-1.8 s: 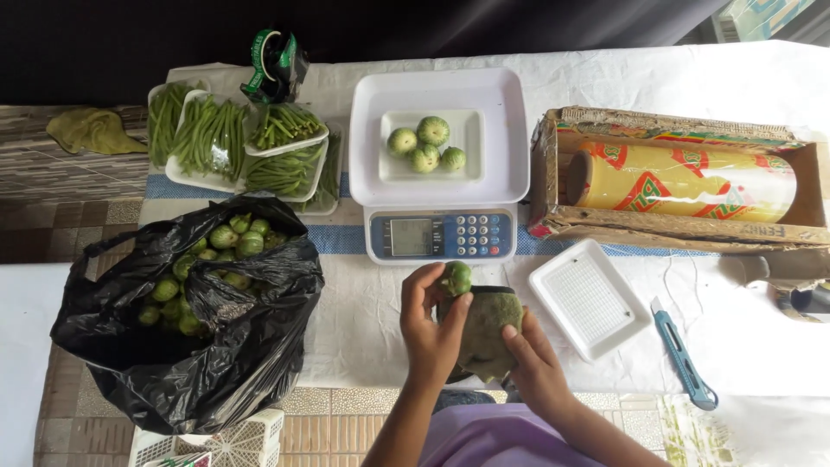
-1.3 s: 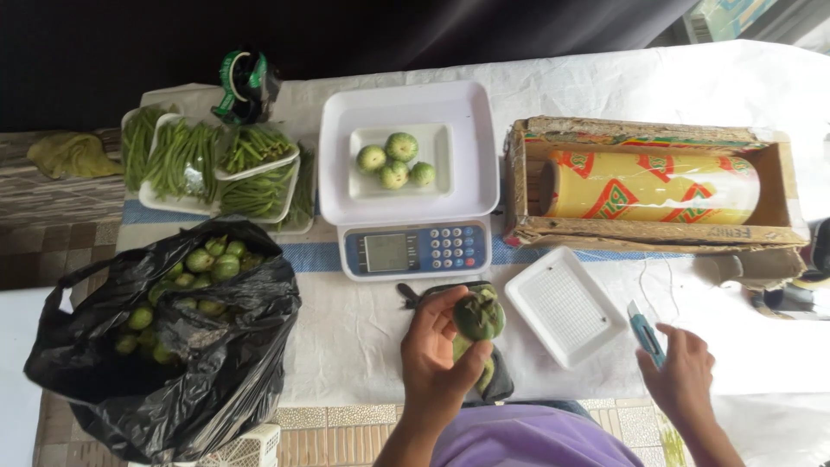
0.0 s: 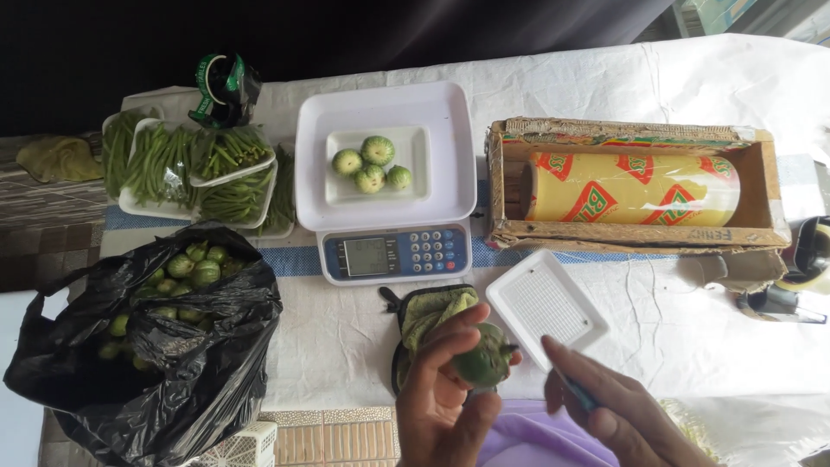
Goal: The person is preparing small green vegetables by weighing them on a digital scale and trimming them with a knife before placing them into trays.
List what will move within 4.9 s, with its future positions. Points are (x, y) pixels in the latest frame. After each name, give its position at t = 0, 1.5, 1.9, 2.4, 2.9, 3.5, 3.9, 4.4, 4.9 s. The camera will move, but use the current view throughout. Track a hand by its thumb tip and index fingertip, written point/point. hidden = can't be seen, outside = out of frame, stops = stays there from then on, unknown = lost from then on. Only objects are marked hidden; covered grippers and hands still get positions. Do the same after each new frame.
round green eggplant: (481, 357) (484, 392) (489, 387) (487, 386) (495, 383) stops
blue utility knife: (578, 393) (545, 406) (557, 414) (560, 407) (567, 411) (573, 411) (575, 415) (580, 417) (582, 418)
left hand: (494, 398)/(476, 341) (511, 410)/(483, 400) (513, 432)/(476, 350) (499, 429)/(465, 329) (535, 413)/(459, 348) (516, 419)/(494, 402) (502, 431)/(462, 323) (515, 442)/(500, 409) (514, 427)/(501, 410)
right hand: (598, 420)/(554, 348) (544, 437)/(508, 364) (550, 445)/(518, 373) (553, 437)/(521, 365) (554, 441)/(526, 371) (551, 445)/(515, 376) (559, 445)/(528, 374) (561, 449)/(530, 376) (561, 449)/(527, 384)

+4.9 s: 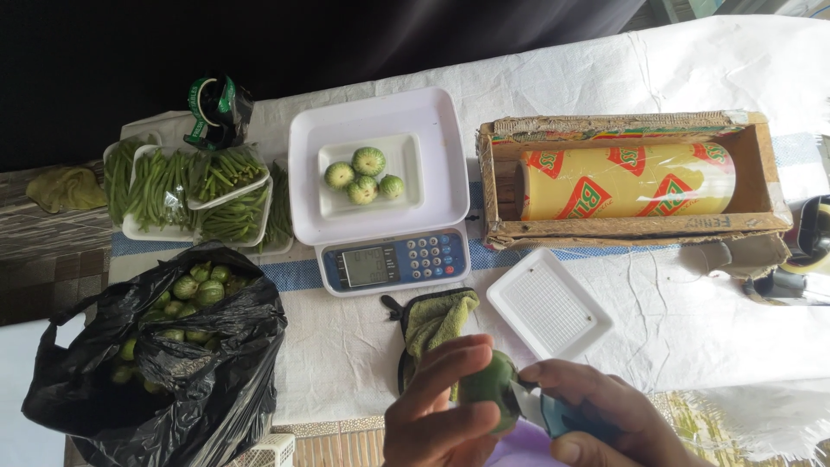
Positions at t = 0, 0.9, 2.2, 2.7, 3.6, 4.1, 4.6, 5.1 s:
round green eggplant: (489, 389) (494, 395) (497, 409) (497, 399) (488, 407) (497, 397) (492, 404) (482, 372)
blue utility knife: (568, 418) (571, 422) (570, 426) (572, 429) (563, 421) (564, 408) (595, 391) (634, 342)
left hand: (508, 430)/(491, 414) (523, 437)/(473, 363) (516, 432)/(484, 399) (533, 459)/(509, 451) (447, 407)/(488, 368) (540, 419)/(489, 395) (473, 452)/(501, 359) (439, 364)/(504, 329)
right hand: (561, 448)/(526, 384) (564, 455)/(527, 393) (556, 441)/(540, 388) (561, 441)/(548, 387) (549, 451)/(522, 395) (553, 442)/(531, 382) (602, 421)/(577, 338) (615, 316)/(614, 283)

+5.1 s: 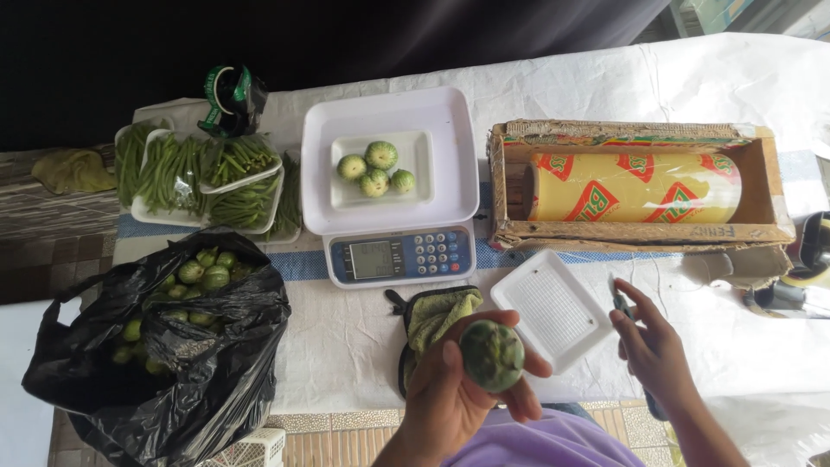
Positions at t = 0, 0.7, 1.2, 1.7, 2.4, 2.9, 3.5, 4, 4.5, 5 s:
round green eggplant: (492, 354) (393, 157) hidden hidden (411, 157) stops
round green eggplant: hidden hidden hidden hidden hidden hidden (203, 311) (204, 317) (121, 400) (201, 379)
blue utility knife: (634, 340) (626, 314) (626, 311) (627, 310) (629, 348) stops
left hand: (450, 345)/(513, 316) (406, 168)/(382, 134) (397, 149)/(412, 144) (422, 162)/(418, 132) (281, 296)/(279, 282) (184, 329)/(178, 307) (243, 355)/(242, 343) (166, 367)/(160, 349) (66, 435)/(83, 391) (182, 417)/(199, 344)
right hand: (616, 315)/(616, 284) (615, 314)/(630, 289) (618, 316)/(630, 290) (620, 317)/(633, 293) (564, 297)/(569, 298) (474, 308)/(469, 304) (233, 313)/(225, 310) (210, 330)/(188, 309) (172, 403)/(146, 365) (403, 334)/(408, 273)

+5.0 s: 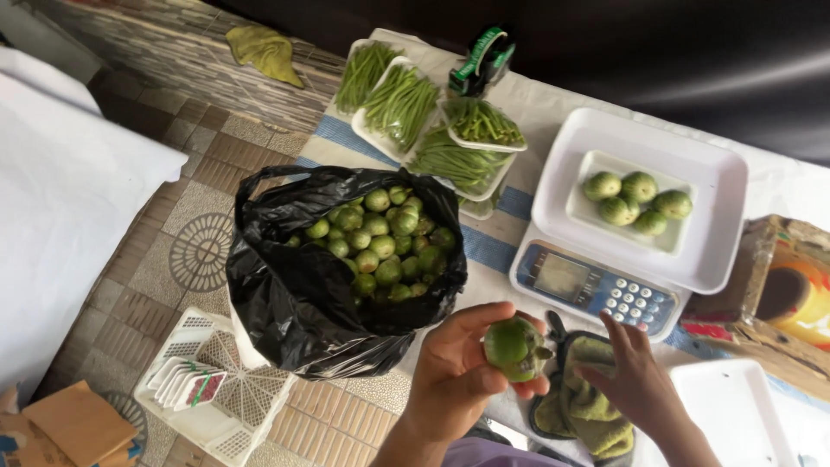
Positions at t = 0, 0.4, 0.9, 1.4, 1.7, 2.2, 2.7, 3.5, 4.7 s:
round green eggplant: (514, 348) (605, 361) (710, 386) (789, 450) (774, 407) (780, 420) (773, 405) (777, 361) outside
green cloth with black edging: (584, 396) (603, 413) (718, 396) (782, 442) (791, 417) (827, 425) outside (777, 419) (776, 413)
left hand: (502, 381)/(510, 308) (612, 397)/(591, 309) (709, 409)/(718, 372) outside/(807, 424) (784, 440)/(805, 386) (792, 446)/(782, 384) (775, 421)/(800, 381) (777, 387)/(764, 338) outside
right hand: (577, 371)/(603, 314) (627, 399)/(626, 388) (739, 465)/(742, 459) outside/(795, 407) (822, 411)/(784, 382) (829, 402)/(795, 376) (813, 389)/(780, 366) (763, 339)/(748, 327) outside

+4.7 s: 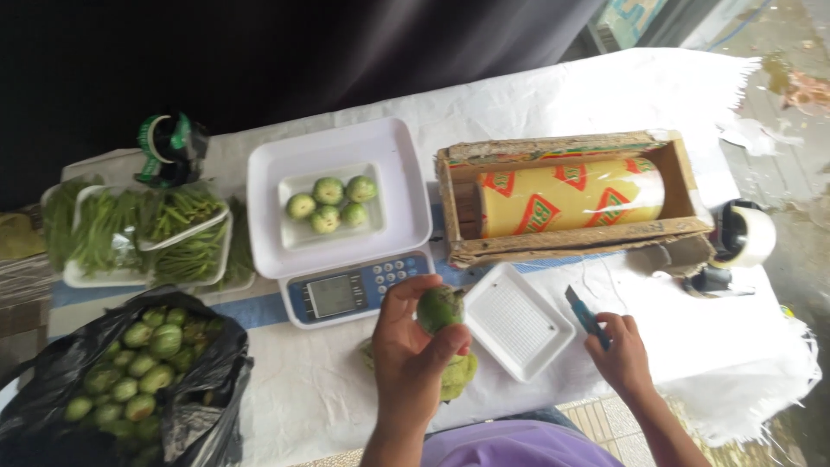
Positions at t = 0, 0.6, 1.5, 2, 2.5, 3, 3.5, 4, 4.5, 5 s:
round green eggplant: (440, 310) (466, 316) (462, 337) (460, 344) (466, 357) (452, 362) (457, 359) (458, 373) (452, 354) (452, 358)
blue utility knife: (590, 323) (594, 342) (531, 385) (524, 380) (522, 381) (521, 392) (511, 371) (516, 388) stops
left hand: (464, 328)/(437, 284) (492, 338)/(461, 288) (486, 361)/(458, 306) (484, 367)/(457, 311) (493, 373)/(467, 338) (464, 375)/(455, 320) (482, 375)/(448, 325) (448, 385)/(488, 337) (467, 374)/(454, 324) (465, 376)/(460, 329)
right hand: (592, 339)/(595, 319) (588, 338)/(556, 310) (532, 405)/(501, 319) (520, 397)/(491, 326) (524, 403)/(495, 333) (517, 413)/(478, 346) (509, 393)/(483, 333) (518, 417)/(485, 356) (517, 410)/(484, 346) (517, 409)/(490, 354)

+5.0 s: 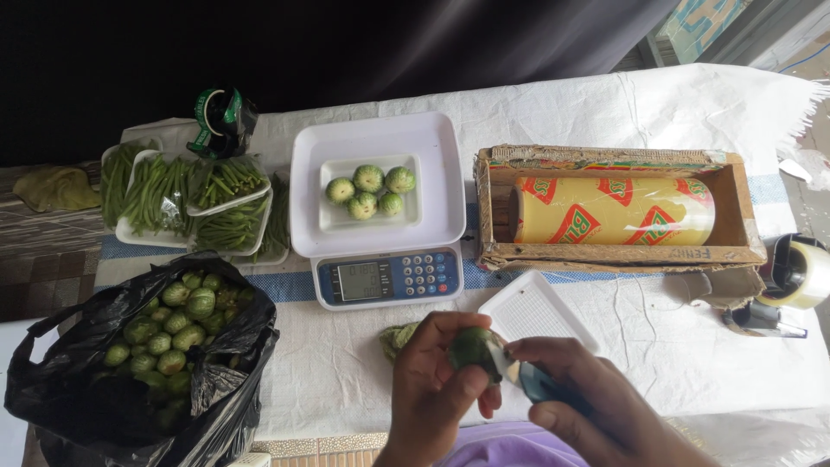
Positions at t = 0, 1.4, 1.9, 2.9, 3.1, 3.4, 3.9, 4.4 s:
round green eggplant: (476, 353) (335, 209) stops
blue utility knife: (541, 385) (619, 320) (616, 321) (619, 340) (620, 345) (621, 352) stops
left hand: (488, 371)/(486, 326) (343, 218)/(328, 198) (346, 206)/(326, 198) (219, 415)/(215, 394) (233, 436)/(226, 420) (260, 397)/(247, 387) (338, 235)/(325, 219) (344, 215)/(335, 192)
right hand: (536, 411)/(513, 354) (618, 333)/(627, 305) (612, 331)/(619, 304) (586, 312)/(597, 300) (559, 323)/(568, 321) (505, 324)/(493, 315) (412, 216)/(413, 203) (398, 211)/(416, 194)

